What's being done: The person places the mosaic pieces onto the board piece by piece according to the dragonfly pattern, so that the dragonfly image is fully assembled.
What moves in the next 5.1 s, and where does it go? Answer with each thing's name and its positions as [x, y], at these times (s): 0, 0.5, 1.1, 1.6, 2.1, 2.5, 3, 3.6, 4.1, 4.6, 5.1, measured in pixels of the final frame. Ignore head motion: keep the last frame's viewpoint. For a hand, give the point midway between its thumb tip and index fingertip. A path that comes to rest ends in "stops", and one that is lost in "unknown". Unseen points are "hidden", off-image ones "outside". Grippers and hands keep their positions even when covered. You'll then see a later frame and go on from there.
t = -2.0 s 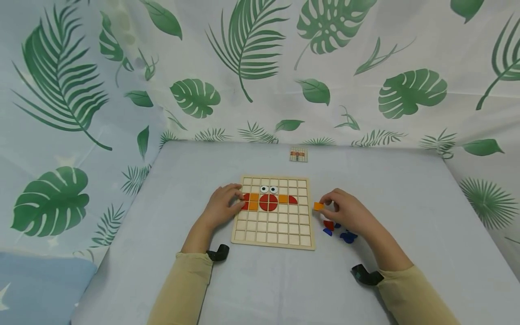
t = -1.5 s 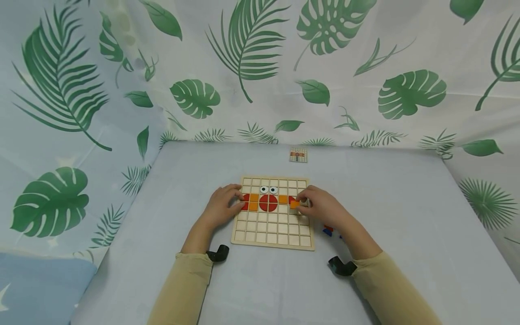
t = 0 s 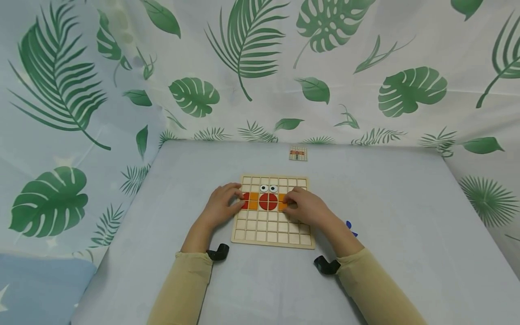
red quarter-circle tile: [329, 223] [329, 223] [329, 223] [329, 223] [329, 223] [330, 220] [331, 217] [333, 216] [331, 213] stops
right hand: [293, 206] [316, 200] [338, 215] [336, 224] [335, 224] [336, 221] [337, 218] [341, 216] [339, 213] stops

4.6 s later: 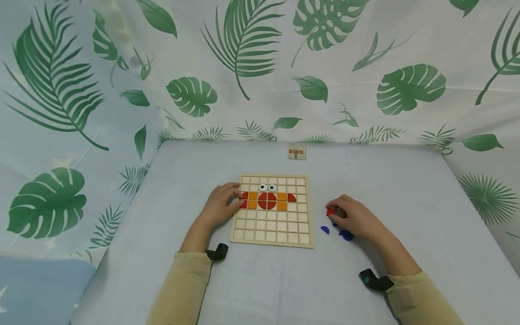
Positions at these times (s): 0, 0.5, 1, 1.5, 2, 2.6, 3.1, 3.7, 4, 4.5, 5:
red quarter-circle tile: [330, 211] [330, 209] [314, 201] [296, 202] [292, 206] stops
right hand: [336, 212] [336, 210] [320, 202] [303, 203] [298, 206] [297, 206] [303, 203] [348, 207] [357, 215] [356, 222] [354, 221]

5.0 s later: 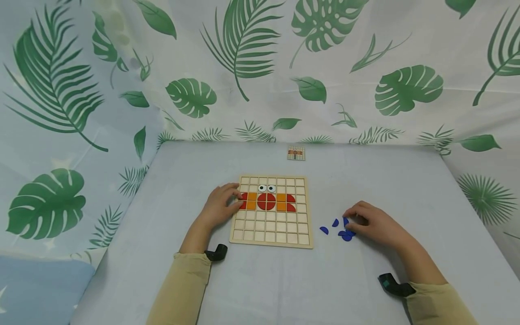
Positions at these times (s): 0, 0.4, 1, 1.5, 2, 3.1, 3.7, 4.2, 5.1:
blue half-circle tile: [345, 221] [347, 221] [338, 214] [310, 209] [290, 206] [270, 215] stops
right hand: [353, 222] [353, 222] [345, 214] [317, 211] [297, 208] [276, 217] [276, 216] [276, 216] [306, 197]

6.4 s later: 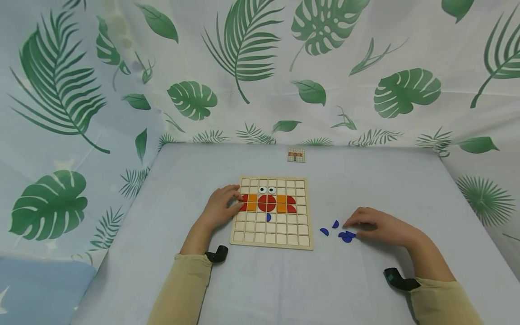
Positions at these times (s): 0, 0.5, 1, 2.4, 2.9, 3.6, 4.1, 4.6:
blue half-circle tile: [351, 235] [350, 233] [347, 228] [288, 207] [268, 212] [263, 216] stops
right hand: [358, 230] [357, 232] [355, 228] [298, 208] [277, 213] [273, 217] stops

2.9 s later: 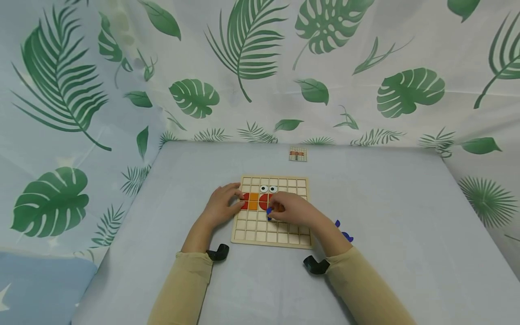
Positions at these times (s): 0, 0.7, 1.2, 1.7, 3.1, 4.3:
right hand: [278, 213] [274, 216] [273, 216] [272, 215] [303, 195] [351, 223]

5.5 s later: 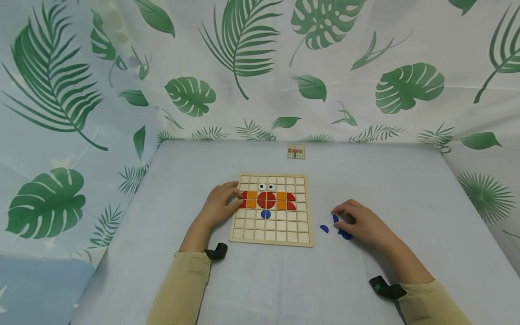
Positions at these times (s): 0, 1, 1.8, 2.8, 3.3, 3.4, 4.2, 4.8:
blue half-circle tile: [336, 218] [337, 217] [317, 209] [271, 218] [269, 223] stops
right hand: [342, 219] [343, 218] [324, 210] [279, 220] stops

